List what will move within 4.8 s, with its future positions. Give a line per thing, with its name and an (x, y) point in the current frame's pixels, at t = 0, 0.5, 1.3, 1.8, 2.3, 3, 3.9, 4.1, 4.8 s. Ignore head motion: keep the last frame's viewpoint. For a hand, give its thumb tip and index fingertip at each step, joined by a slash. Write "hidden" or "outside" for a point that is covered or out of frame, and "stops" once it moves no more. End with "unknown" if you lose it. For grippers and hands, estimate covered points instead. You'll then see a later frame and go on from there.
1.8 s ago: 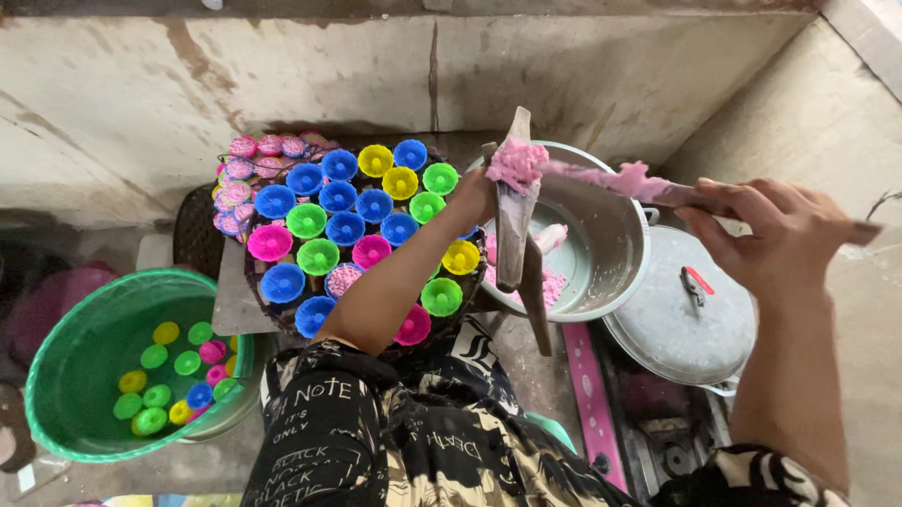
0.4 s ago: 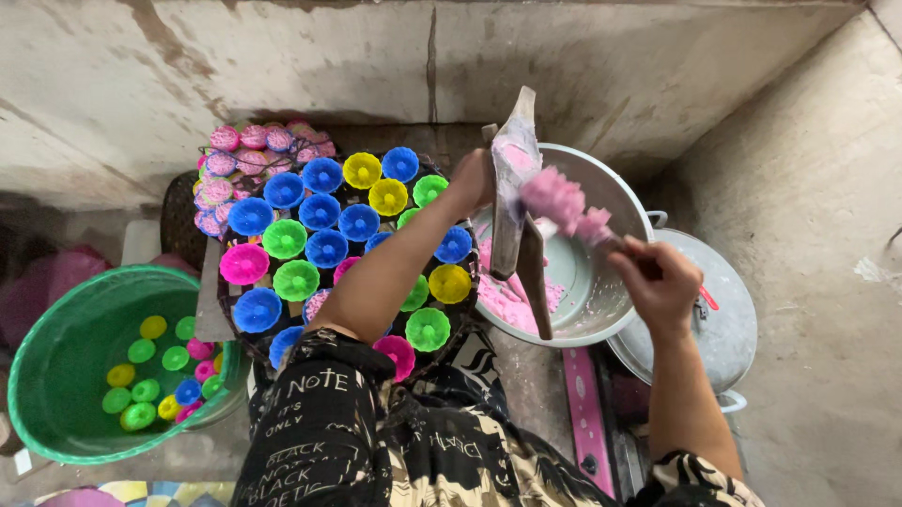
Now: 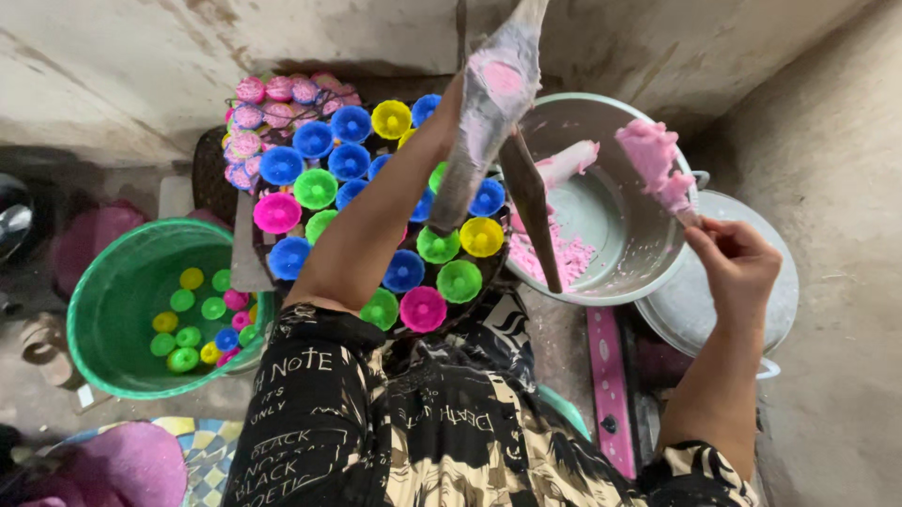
wooden dough press with metal barrel: (496, 85) (223, 145) (274, 229) (338, 237) (282, 279) (321, 288) (321, 277) (324, 268) (324, 229)
wooden plunger with white piston: (533, 190) (470, 177) (344, 213) (308, 236) (382, 223) (348, 248) (340, 245) (347, 244) (350, 202)
narrow wooden spatula: (686, 214) hidden hidden (598, 281) stops
left hand: (516, 97)/(526, 81) (338, 96)/(356, 78) (278, 251)/(263, 211) (331, 272)/(316, 245) (164, 225)/(199, 135) (170, 175)/(210, 170) (177, 178)/(216, 177) (174, 171)/(217, 169) unknown
right hand: (689, 231)/(699, 220) (535, 226)/(529, 208) (315, 278)/(380, 126) (332, 313)/(280, 248) (423, 309)/(369, 300) (424, 298)/(419, 293) (420, 302)/(429, 281) (428, 297)/(436, 271) (393, 239)/(389, 260)

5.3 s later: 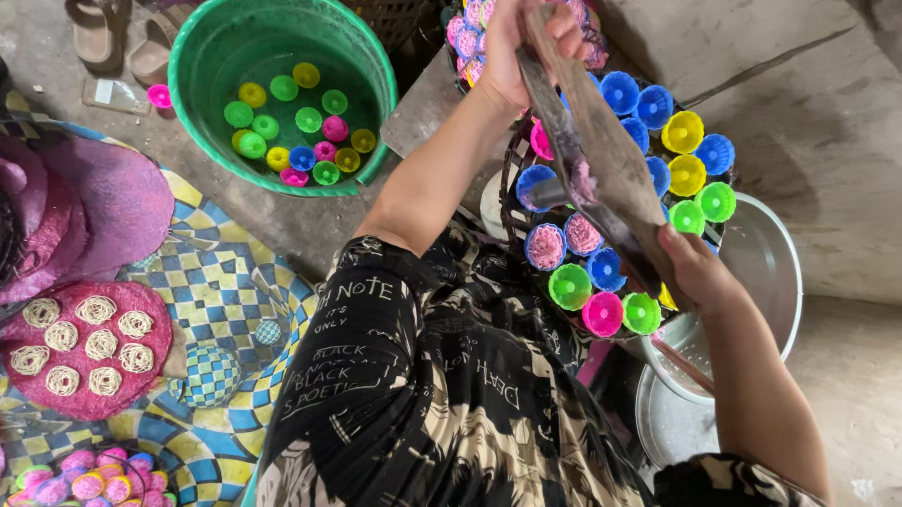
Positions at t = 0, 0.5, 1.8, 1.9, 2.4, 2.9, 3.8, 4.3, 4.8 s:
wooden dough press with metal barrel: (575, 176) (568, 172) (658, 161) (687, 178) (752, 375) (745, 299) (823, 246) (804, 246) (815, 277)
wooden plunger with white piston: (617, 169) (610, 162) (691, 156) (715, 173) (858, 447) outside (850, 347) (834, 348) (847, 372)
narrow wooden spatula: (684, 366) (684, 366) (684, 366) (684, 366) (684, 366) (684, 366) (680, 386) hidden hidden
left hand: outside/(550, 19) outside/(539, 28) (643, 180)/(664, 145) (690, 191)/(700, 164) (701, 375)/(713, 365) (737, 314)/(782, 290) (806, 293)/(836, 271) (786, 292)/(827, 276) (799, 318)/(844, 299)
right hand: (665, 226)/(632, 244) (657, 227)/(640, 253) (685, 259)/(643, 261) (705, 260)/(666, 279) (796, 399)/(830, 403) outside (658, 333)/(658, 331) (644, 302)/(646, 297) (660, 314)/(659, 315)

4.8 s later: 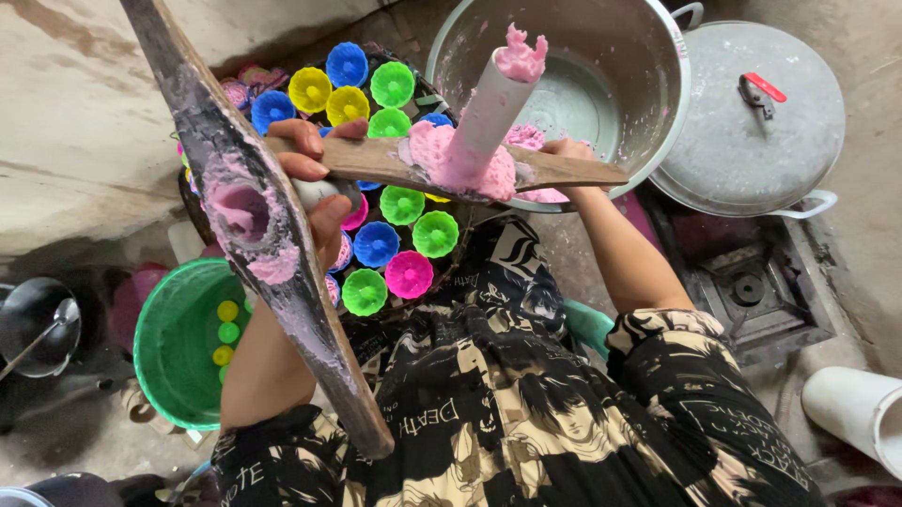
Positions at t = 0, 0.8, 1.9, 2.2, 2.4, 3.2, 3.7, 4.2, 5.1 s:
wooden dough press with metal barrel: (247, 215) (535, 113) (541, 123) (545, 134) (516, 104) (537, 128) (522, 96) (522, 93) (525, 110)
wooden plunger with white piston: (462, 159) (574, 189) (527, 222) (519, 223) (513, 203) (518, 218) (562, 182) (563, 180) (520, 200)
narrow wooden spatula: hidden (665, 72) (744, 101) (665, 126) (771, 39) (661, 131) (598, 147) (621, 158) (617, 115)
left hand: (353, 199)/(317, 170) (533, 126)/(525, 103) (520, 129)/(519, 114) (523, 140)/(522, 116) (515, 122)/(509, 101) (507, 125)/(510, 108) (507, 97)/(503, 83) (511, 100)/(508, 86) (503, 110)/(498, 104)
right hand: (531, 161)/(540, 158) (687, 96)/(682, 73) (700, 116)/(725, 98) (596, 127)/(604, 116) (711, 66)/(758, 32) (603, 129)/(596, 113) (604, 156)/(613, 140) (601, 154)/(625, 148) (609, 134)/(624, 118)

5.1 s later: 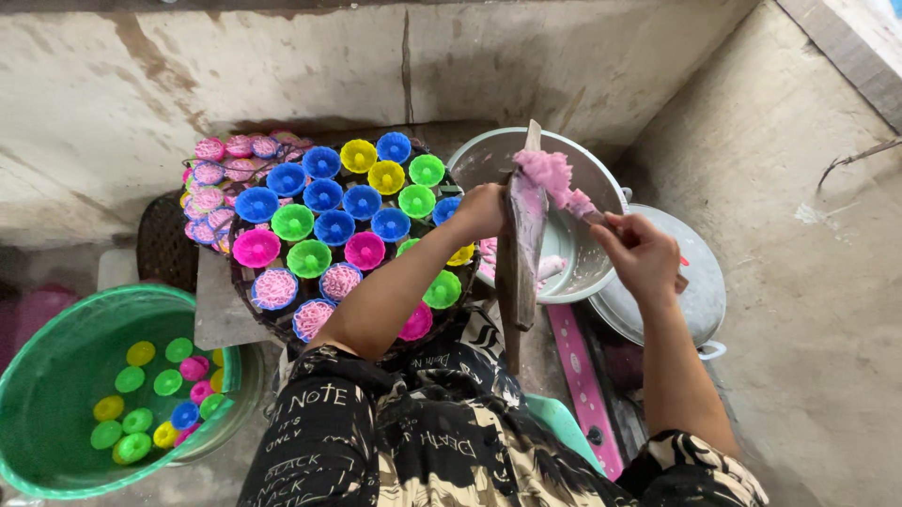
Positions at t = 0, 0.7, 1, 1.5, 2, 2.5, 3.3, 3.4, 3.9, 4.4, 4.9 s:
wooden dough press with metal barrel: (527, 214) (451, 155) (426, 142) (400, 129) (511, 201) (403, 192) (121, 249) (139, 289) (237, 250) (294, 258) (281, 315)
wooden plunger with white piston: (510, 282) (511, 258) (515, 262) (500, 235) (553, 153) (456, 137) (315, 298) (340, 278) (273, 204) (308, 228) (325, 229)
narrow wooden spatula: (603, 225) (633, 237) (562, 240) (580, 286) (578, 257) (582, 249) (566, 281) stops
left hand: (512, 209)/(506, 205) (480, 189)/(487, 173) (447, 182)/(458, 165) (430, 160)/(439, 144) (505, 159)/(513, 128) (425, 174)/(411, 146) (191, 289)/(167, 219) (174, 323)/(160, 221) (239, 284)/(232, 260) (293, 282)/(285, 257) (102, 249)/(123, 99)
right hand: (595, 238)/(605, 230) (630, 254)/(637, 246) (571, 252)/(576, 242) (586, 297)/(590, 285) (584, 268)/(583, 262) (566, 255)/(576, 250) (395, 265)/(321, 294) (374, 268)/(306, 272) (306, 279)/(267, 185) (338, 310)/(304, 223) (455, 278)/(388, 335)

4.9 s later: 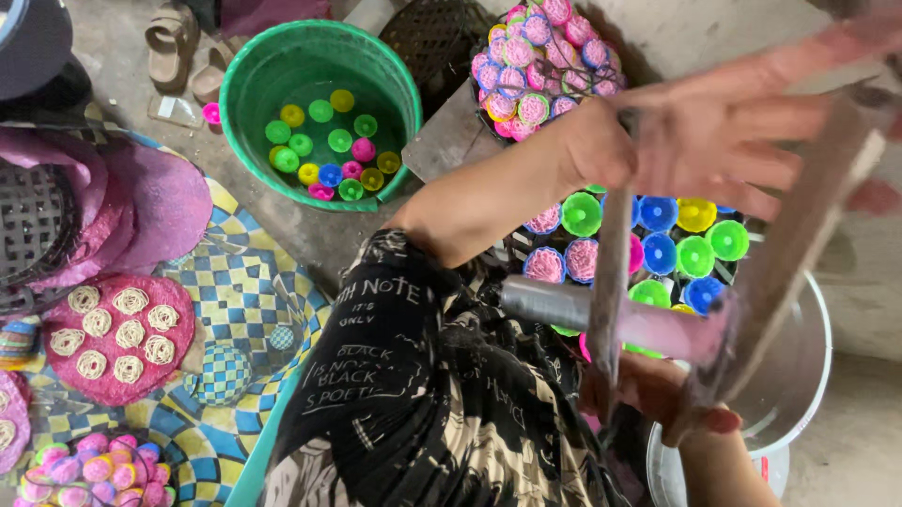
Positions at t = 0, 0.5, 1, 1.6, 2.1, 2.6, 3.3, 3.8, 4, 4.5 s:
wooden dough press with metal barrel: (606, 303) (649, 214) (626, 200) (618, 204) (636, 202) (614, 165) (606, 160) (598, 160) (592, 171) (671, 142)
wooden plunger with white piston: (754, 310) (726, 218) (680, 195) (662, 196) (684, 195) (662, 155) (638, 147) (632, 151) (622, 155) (702, 147)
left hand: (642, 176)/(829, 71) (667, 17)/(724, 50) (611, 20)/(653, 49) (609, 33)/(635, 64) (625, 23)/(637, 65) unknown
right hand: (751, 423)/(601, 357) (764, 302)/(660, 289) (710, 284)/(657, 274) (687, 281)/(649, 266) (720, 286)/(658, 275) (694, 221)/(655, 220) (673, 220)/(652, 248) (658, 221)/(642, 247) (655, 231)/(633, 252) (712, 224)/(663, 233)

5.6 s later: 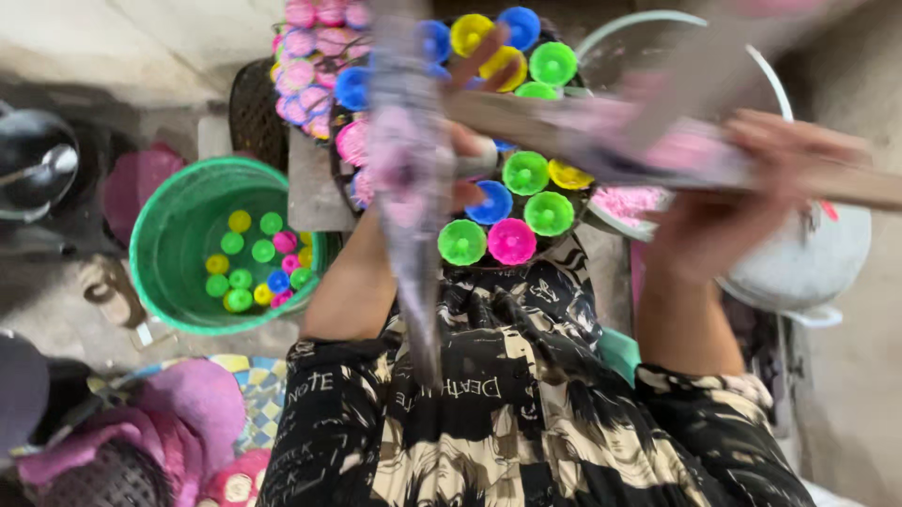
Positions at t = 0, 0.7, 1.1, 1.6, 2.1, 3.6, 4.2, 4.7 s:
wooden dough press with metal barrel: (406, 172) (285, 104) (331, 56) (323, 75) (327, 79) (309, 110) (308, 100) (385, 117)
wooden plunger with white piston: (641, 148) (433, 109) (461, 109) (461, 124) (467, 128) (469, 145) (467, 139) (551, 144)
narrow wooden spatula: hidden (672, 217) (583, 193) (585, 193) (611, 218) (617, 190) (577, 189) (685, 168)
left hand: (444, 174)/(457, 149) (308, 102)/(313, 76) (357, 87)/(362, 57) (354, 109)/(350, 75) (365, 119)/(356, 81) (359, 147)/(335, 106) (358, 139)/(336, 99) (451, 126)/(443, 89)
right hand: (759, 191)/(799, 119) (664, 202)/(670, 209) (593, 179)/(598, 185) (603, 188)/(603, 188) (597, 196)/(600, 198) (623, 179)/(624, 183) (583, 177)/(592, 196) (713, 176)/(697, 180)

